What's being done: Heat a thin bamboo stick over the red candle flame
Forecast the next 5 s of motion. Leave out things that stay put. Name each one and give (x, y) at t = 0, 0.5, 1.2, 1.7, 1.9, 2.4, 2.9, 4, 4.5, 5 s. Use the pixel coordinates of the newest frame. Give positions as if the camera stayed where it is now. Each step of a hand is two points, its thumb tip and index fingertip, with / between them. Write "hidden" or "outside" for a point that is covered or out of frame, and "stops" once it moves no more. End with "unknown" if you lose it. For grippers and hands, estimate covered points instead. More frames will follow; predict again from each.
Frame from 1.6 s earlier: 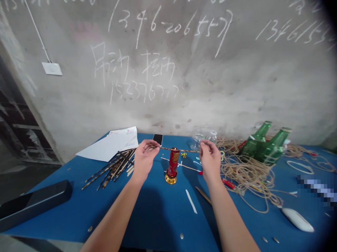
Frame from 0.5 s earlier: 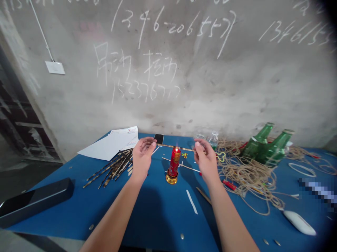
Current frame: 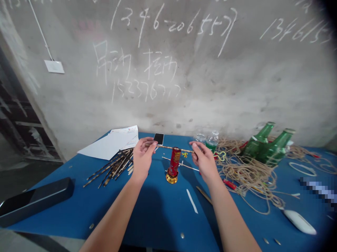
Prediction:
thin scorched bamboo stick: (172, 148) (170, 147) (168, 147) (167, 146) (167, 147) (167, 147) (166, 146) (160, 146) stops
left hand: (157, 142)/(153, 139) (154, 140)/(152, 139) (150, 138)/(148, 140) (151, 139)/(148, 138) (150, 140)/(149, 138) (152, 139)/(150, 137) (148, 139)/(144, 135) (150, 142)/(135, 134) (148, 142)/(135, 135) (146, 142)/(134, 135)
right hand: (193, 143)/(189, 144) (193, 143)/(189, 144) (191, 143)/(188, 145) (190, 145)/(189, 144) (190, 145)/(190, 144) (191, 145)/(191, 144) (190, 146)/(189, 144) (184, 148)/(185, 146) stops

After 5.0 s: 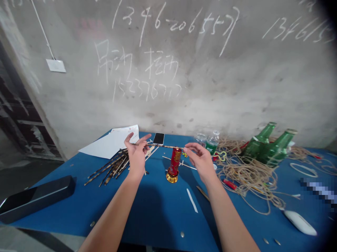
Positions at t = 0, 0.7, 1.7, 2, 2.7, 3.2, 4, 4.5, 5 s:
left hand: (147, 141)/(135, 134) (148, 140)/(138, 133) (151, 138)/(143, 133) (150, 138)/(142, 133) (145, 136)/(138, 134) (138, 137)/(134, 136) (138, 138)/(135, 137) (139, 139)/(134, 137) (137, 139)/(134, 137)

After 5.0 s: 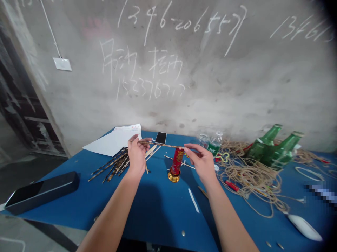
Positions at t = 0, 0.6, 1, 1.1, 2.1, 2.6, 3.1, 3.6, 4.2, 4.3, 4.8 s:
right hand: (185, 148)/(184, 146) (185, 149)/(185, 146) (185, 149)/(185, 146) (185, 149)/(184, 146) (193, 145)/(193, 144) stops

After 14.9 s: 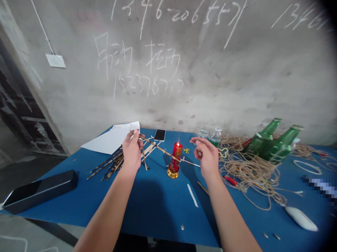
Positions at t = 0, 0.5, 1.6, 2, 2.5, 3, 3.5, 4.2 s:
thin scorched bamboo stick: (156, 146) (155, 152) (164, 144) (170, 142) (175, 140) (176, 142) (178, 144) (180, 144)
left hand: (138, 128)/(139, 132) (141, 129)/(140, 135) (147, 131)/(143, 137) (152, 133)/(146, 139) (164, 138)/(155, 140) (166, 141)/(157, 143) (171, 146)/(163, 144) (165, 140)/(162, 143)
right hand: (196, 141)/(193, 140) (196, 141)/(193, 140) (185, 154)/(183, 157) (178, 150)/(170, 155) (198, 139)/(195, 144) (193, 140)/(192, 144) (197, 140)/(197, 146) (198, 140)/(200, 148)

